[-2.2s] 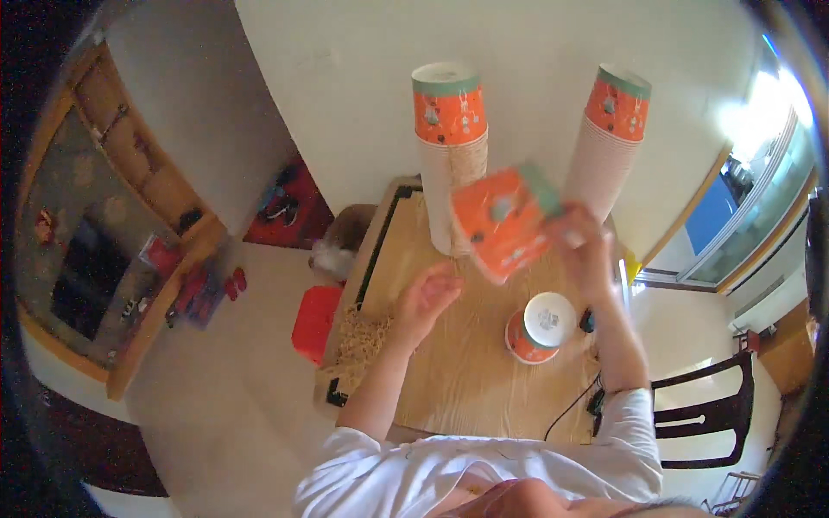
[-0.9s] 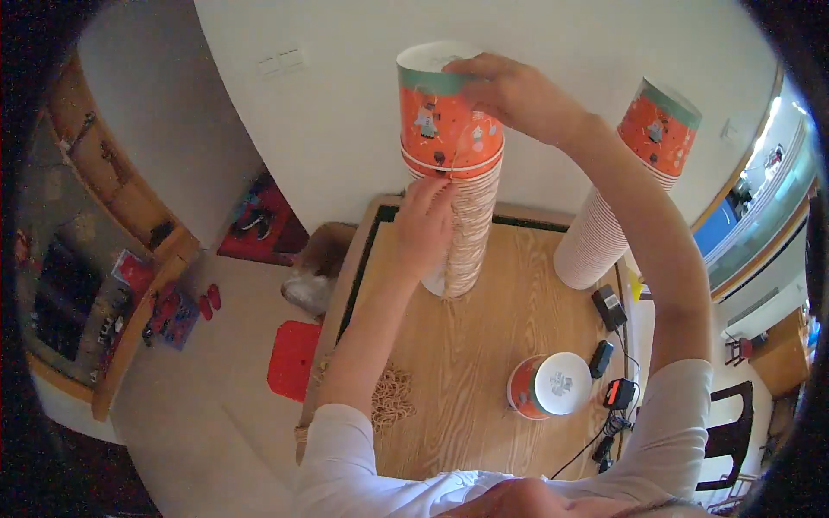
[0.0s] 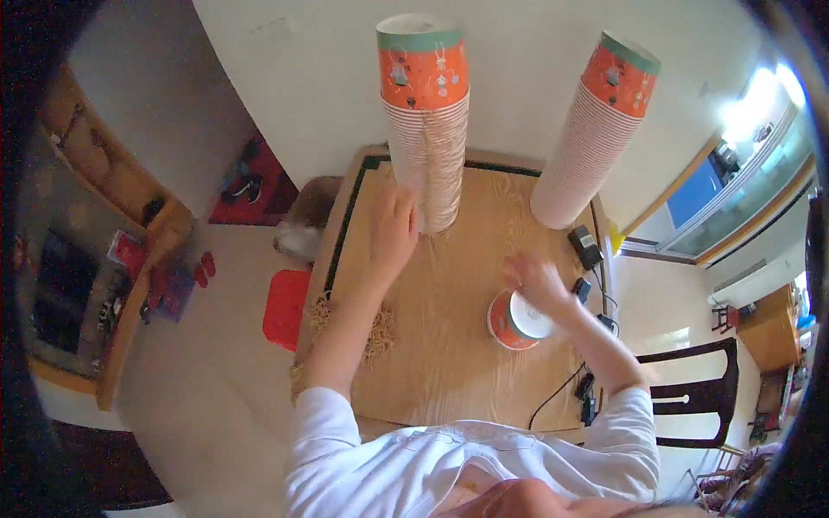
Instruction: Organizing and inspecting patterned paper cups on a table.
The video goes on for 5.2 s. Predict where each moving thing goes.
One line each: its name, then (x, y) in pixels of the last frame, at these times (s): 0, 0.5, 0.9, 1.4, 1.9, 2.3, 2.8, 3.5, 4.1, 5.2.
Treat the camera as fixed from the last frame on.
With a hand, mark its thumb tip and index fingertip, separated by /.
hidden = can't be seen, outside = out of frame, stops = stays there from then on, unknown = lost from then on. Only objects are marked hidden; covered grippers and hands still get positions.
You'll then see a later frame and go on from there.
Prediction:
short stack of orange paper cups: (521, 319) (484, 333) (460, 347) (523, 340) (531, 349) stops
orange paper cup with torn base: hidden hidden hidden (425, 343) (438, 341) (445, 341) (440, 333) (431, 328) (441, 313) (448, 351)
orange patterned paper cup: hidden hidden hidden hidden hidden hidden (388, 350) (382, 353) (387, 334) (394, 369)
left hand: (414, 209)/(414, 194) (433, 351)/(430, 344) (404, 343)/(418, 337) (373, 341)/(388, 328) (385, 341)/(394, 332) (400, 356)/(415, 355) (372, 359)/(381, 354) (374, 344)/(377, 331) (401, 362)/(397, 342) (396, 403)/(395, 391)
right hand: (513, 279)/(513, 261) (507, 341)/(514, 337) (501, 346)/(511, 341) (544, 333)/(551, 332) (471, 353)/(476, 348) (470, 330)/(473, 328) (464, 308)/(466, 308) (455, 317)/(457, 311) (469, 292)/(471, 290) (469, 312)/(469, 314)

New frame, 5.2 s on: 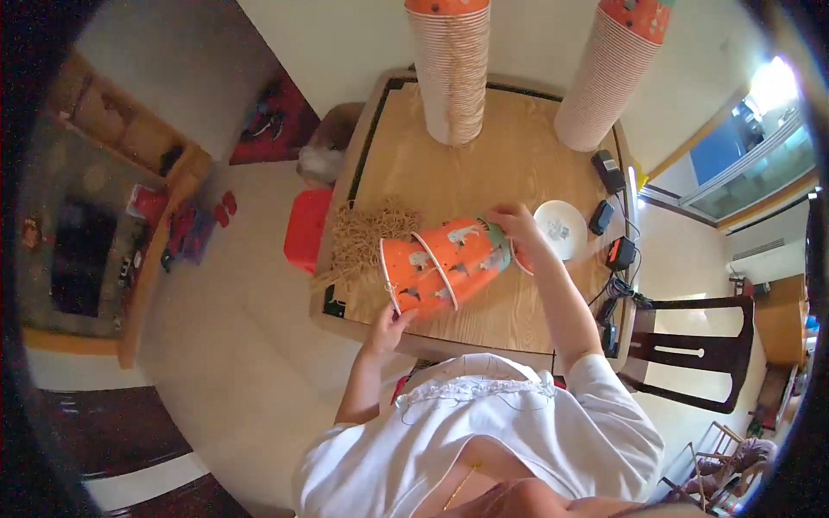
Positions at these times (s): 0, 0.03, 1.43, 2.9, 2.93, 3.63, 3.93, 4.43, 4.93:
orange paper cup with torn base: (464, 258) (455, 256) (419, 253) (462, 229) (446, 221) stops
orange patterned paper cup: (409, 276) (404, 277) (385, 284) (422, 296) (421, 295) (470, 241) (475, 235) (491, 268) (483, 250)
left hand: (412, 312)/(411, 300) (409, 310)/(409, 299) (370, 277)/(377, 268) (382, 285)/(389, 277) (380, 287)/(387, 278) (410, 270)/(420, 252) (432, 278)/(427, 277) (387, 229)/(382, 226) (442, 220)/(446, 222)
right hand: (484, 216)/(484, 219) (481, 214)/(482, 218) (467, 231)/(467, 223) (490, 270)/(493, 263) (492, 273)/(495, 267) (509, 263)/(524, 252) (514, 272)/(531, 264) (552, 278)/(559, 265) (553, 260)/(544, 237)

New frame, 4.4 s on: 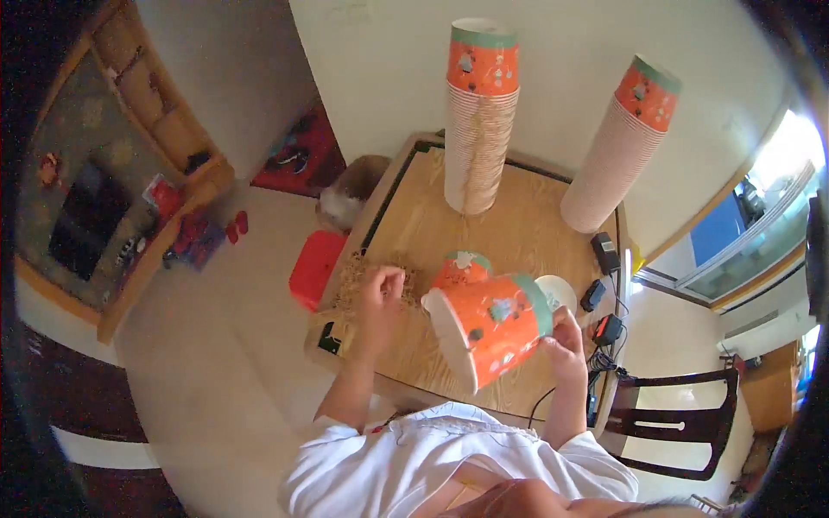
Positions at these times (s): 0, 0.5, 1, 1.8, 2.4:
orange patterned paper cup: (490, 326) (484, 310) (456, 317) (469, 334) (472, 356)
left hand: (403, 276)/(398, 273) (453, 278)/(455, 280) (444, 254)/(426, 236) (466, 313)/(469, 291) (453, 333)/(461, 314)
right hand: (542, 341)/(550, 331) (546, 327)/(540, 306) (487, 351)/(495, 339) (480, 320)/(478, 303) (483, 329)/(479, 319)

